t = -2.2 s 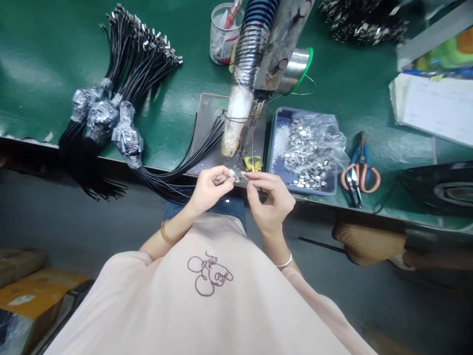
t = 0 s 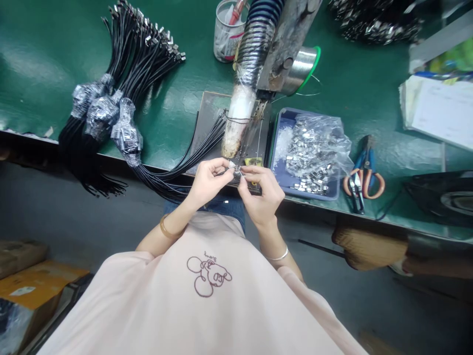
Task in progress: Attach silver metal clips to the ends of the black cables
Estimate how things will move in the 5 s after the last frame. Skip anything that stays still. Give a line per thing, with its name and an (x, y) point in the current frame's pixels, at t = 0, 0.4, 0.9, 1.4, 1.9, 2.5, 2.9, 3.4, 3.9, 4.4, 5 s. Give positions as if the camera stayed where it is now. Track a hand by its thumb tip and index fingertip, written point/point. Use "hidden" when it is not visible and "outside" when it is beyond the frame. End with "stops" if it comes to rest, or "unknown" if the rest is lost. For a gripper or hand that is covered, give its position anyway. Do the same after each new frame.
black cable: (222, 172) (222, 172) (222, 173) (222, 173) (221, 174) (224, 174) (223, 173) (223, 175) (224, 179) (220, 184) hidden
left hand: (239, 171)/(232, 175) (239, 172)/(233, 175) (241, 173)/(234, 175) (240, 175)/(233, 177) (242, 174)/(232, 175) (241, 174)/(233, 174) (240, 172)/(232, 173) (234, 174)/(230, 177) (240, 184)/(238, 180) (239, 183)/(233, 191) (246, 199)/(246, 204)
right hand: (243, 177)/(241, 183) (242, 178)/(240, 182) (242, 176)/(239, 179) (242, 177)/(240, 184) (242, 178)/(240, 182) (242, 176)/(239, 180) (242, 174)/(239, 180) (239, 177)/(236, 183) (248, 176)/(247, 182) (255, 181)/(255, 182) (283, 165)/(285, 170)

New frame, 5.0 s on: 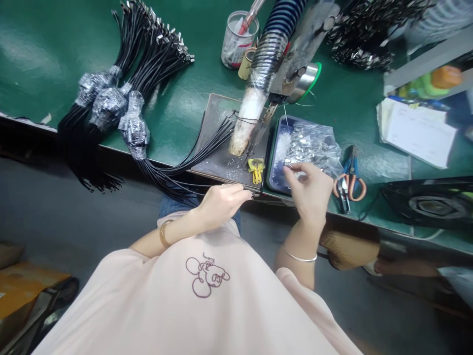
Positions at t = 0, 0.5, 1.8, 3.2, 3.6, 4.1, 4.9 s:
black cable: (225, 193) (226, 181) (228, 182) (227, 173) (227, 170) (227, 172) hidden
silver metal clip: hidden (286, 168) (248, 176) (244, 171) (244, 168) (243, 171) hidden
left hand: (249, 196)/(248, 202) (248, 181)/(237, 187) (242, 182)/(235, 185) (248, 173)/(239, 177) (247, 167)/(238, 173) (246, 171)/(236, 175) (207, 192)/(213, 186)
right hand: (283, 166)/(284, 172) (284, 169)/(287, 174) (251, 176)/(246, 187) (247, 179)/(246, 183) (248, 174)/(246, 179) (246, 179)/(245, 185) (304, 183)/(310, 186)

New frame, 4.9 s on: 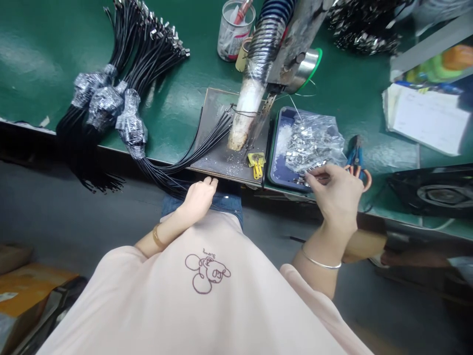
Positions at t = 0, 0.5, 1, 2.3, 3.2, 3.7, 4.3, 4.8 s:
black cable: hidden (218, 189) (224, 174) (227, 180) (226, 171) (228, 167) (228, 165) (226, 170)
silver metal clip: hidden (302, 173) (305, 175) (243, 172) (243, 170) (244, 167) (244, 164) (242, 170)
left hand: (208, 189)/(213, 183) (220, 190)/(219, 195) (244, 176)/(236, 182) (247, 177)/(236, 188) (247, 171)/(240, 175) (245, 168)/(239, 172) (246, 164)/(239, 169) (246, 164)/(234, 177)
right hand: (306, 176)/(312, 179) (305, 173)/(310, 173) (303, 171)/(309, 178) (245, 175)/(243, 179) (247, 176)/(246, 179) (248, 175)/(244, 179) (248, 170)/(246, 174) (247, 172)/(247, 176)

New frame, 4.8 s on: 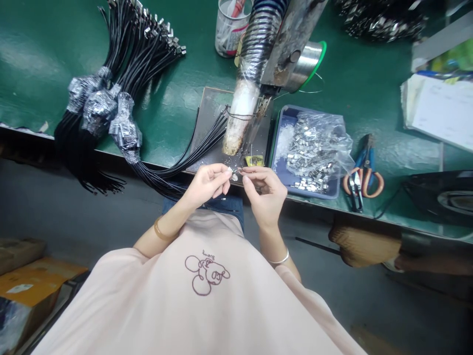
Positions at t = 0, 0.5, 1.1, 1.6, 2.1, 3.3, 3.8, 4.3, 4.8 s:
left hand: (240, 171)/(230, 182) (241, 173)/(229, 184) (245, 183)/(236, 184) (243, 183)/(235, 190) (245, 182)/(235, 187) (243, 171)/(236, 175) (242, 168)/(238, 171) (240, 171)/(237, 174) (239, 171)/(237, 173)

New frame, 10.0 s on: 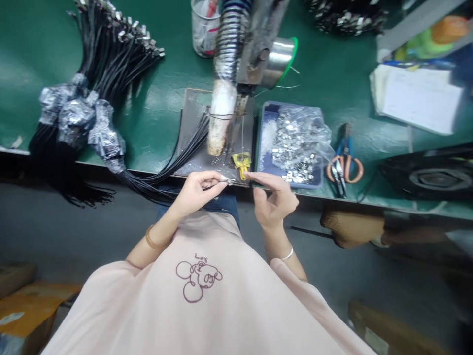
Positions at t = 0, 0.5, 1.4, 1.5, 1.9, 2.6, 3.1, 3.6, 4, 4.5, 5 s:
small black wire cutters: (338, 177) (339, 171) (233, 196) (232, 195) (233, 194) (234, 193) (247, 191) (364, 166) (346, 167) stops
silver metal clip: (231, 181) (230, 183) (224, 184) (224, 183) (225, 183) (227, 183) (225, 184) (226, 185) (226, 185) (221, 187) (227, 193)
left hand: (230, 186)/(226, 187) (229, 191)/(225, 194) (227, 189)/(220, 189) (226, 189)/(221, 189) (221, 188)/(221, 190) (221, 188)/(226, 190) (225, 187)/(221, 187) (228, 189)/(221, 187) (226, 188)/(220, 187) (225, 187)/(218, 191) (224, 191)/(222, 199)
right hand: (255, 184)/(253, 179) (325, 171)/(340, 179) (234, 198)/(229, 188) (233, 198)/(229, 187) (232, 197)/(230, 186) (232, 196)/(232, 186) (246, 192)/(237, 184) (352, 155)/(365, 150) (262, 175)/(263, 162) (243, 182)/(238, 182) (277, 176)/(269, 182)

